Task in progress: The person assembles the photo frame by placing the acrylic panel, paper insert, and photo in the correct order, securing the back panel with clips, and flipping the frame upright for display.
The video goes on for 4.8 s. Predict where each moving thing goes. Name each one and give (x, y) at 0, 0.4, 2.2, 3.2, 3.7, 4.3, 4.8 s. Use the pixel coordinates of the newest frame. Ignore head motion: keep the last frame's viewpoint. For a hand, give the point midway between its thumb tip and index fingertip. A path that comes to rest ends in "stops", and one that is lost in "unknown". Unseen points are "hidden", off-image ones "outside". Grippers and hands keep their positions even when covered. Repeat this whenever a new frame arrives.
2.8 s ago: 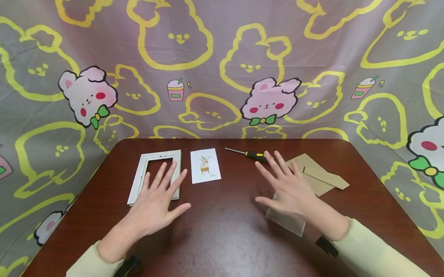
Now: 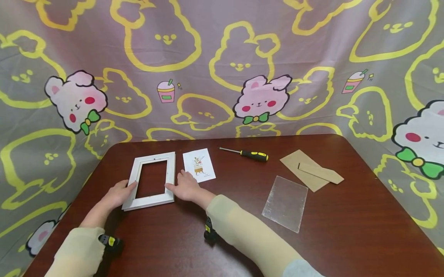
white picture frame: (152, 179) (152, 180) (171, 168) (221, 179) (232, 188) (232, 193) (236, 194)
left hand: (128, 182) (129, 182) (151, 178) (198, 184) (211, 192) (211, 197) (215, 195)
right hand: (172, 180) (168, 182) (194, 167) (243, 181) (250, 190) (247, 192) (251, 189)

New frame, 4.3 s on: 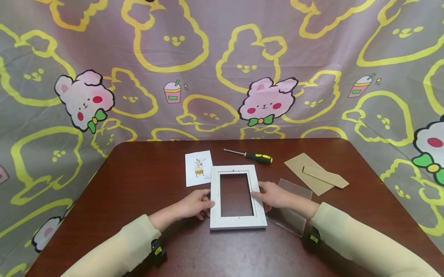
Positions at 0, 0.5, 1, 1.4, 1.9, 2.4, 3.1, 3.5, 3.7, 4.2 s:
right hand: (251, 194) (255, 191) (257, 191) (258, 191) (258, 190) (259, 189) (288, 179) (296, 189) stops

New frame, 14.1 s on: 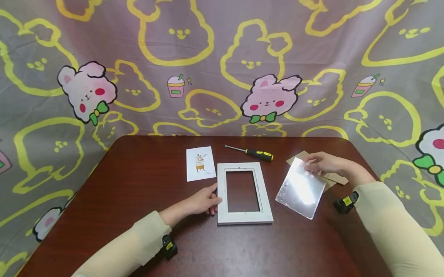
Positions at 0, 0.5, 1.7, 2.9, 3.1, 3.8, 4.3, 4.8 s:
clear acrylic panel: (301, 188) (290, 167) (254, 171) (241, 176) (241, 180) (242, 189) stops
right hand: (303, 168) (297, 149) (263, 154) (239, 155) (238, 158) (238, 167) (239, 170) (239, 172)

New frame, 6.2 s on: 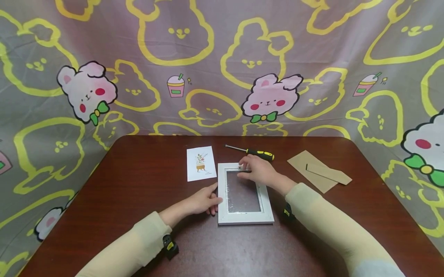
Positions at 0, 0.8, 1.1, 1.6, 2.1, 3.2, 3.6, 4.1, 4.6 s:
left hand: (221, 190) (220, 191) (221, 191) (221, 191) (221, 191) (186, 155) (188, 161) stops
right hand: (239, 171) (263, 175) (258, 182) stops

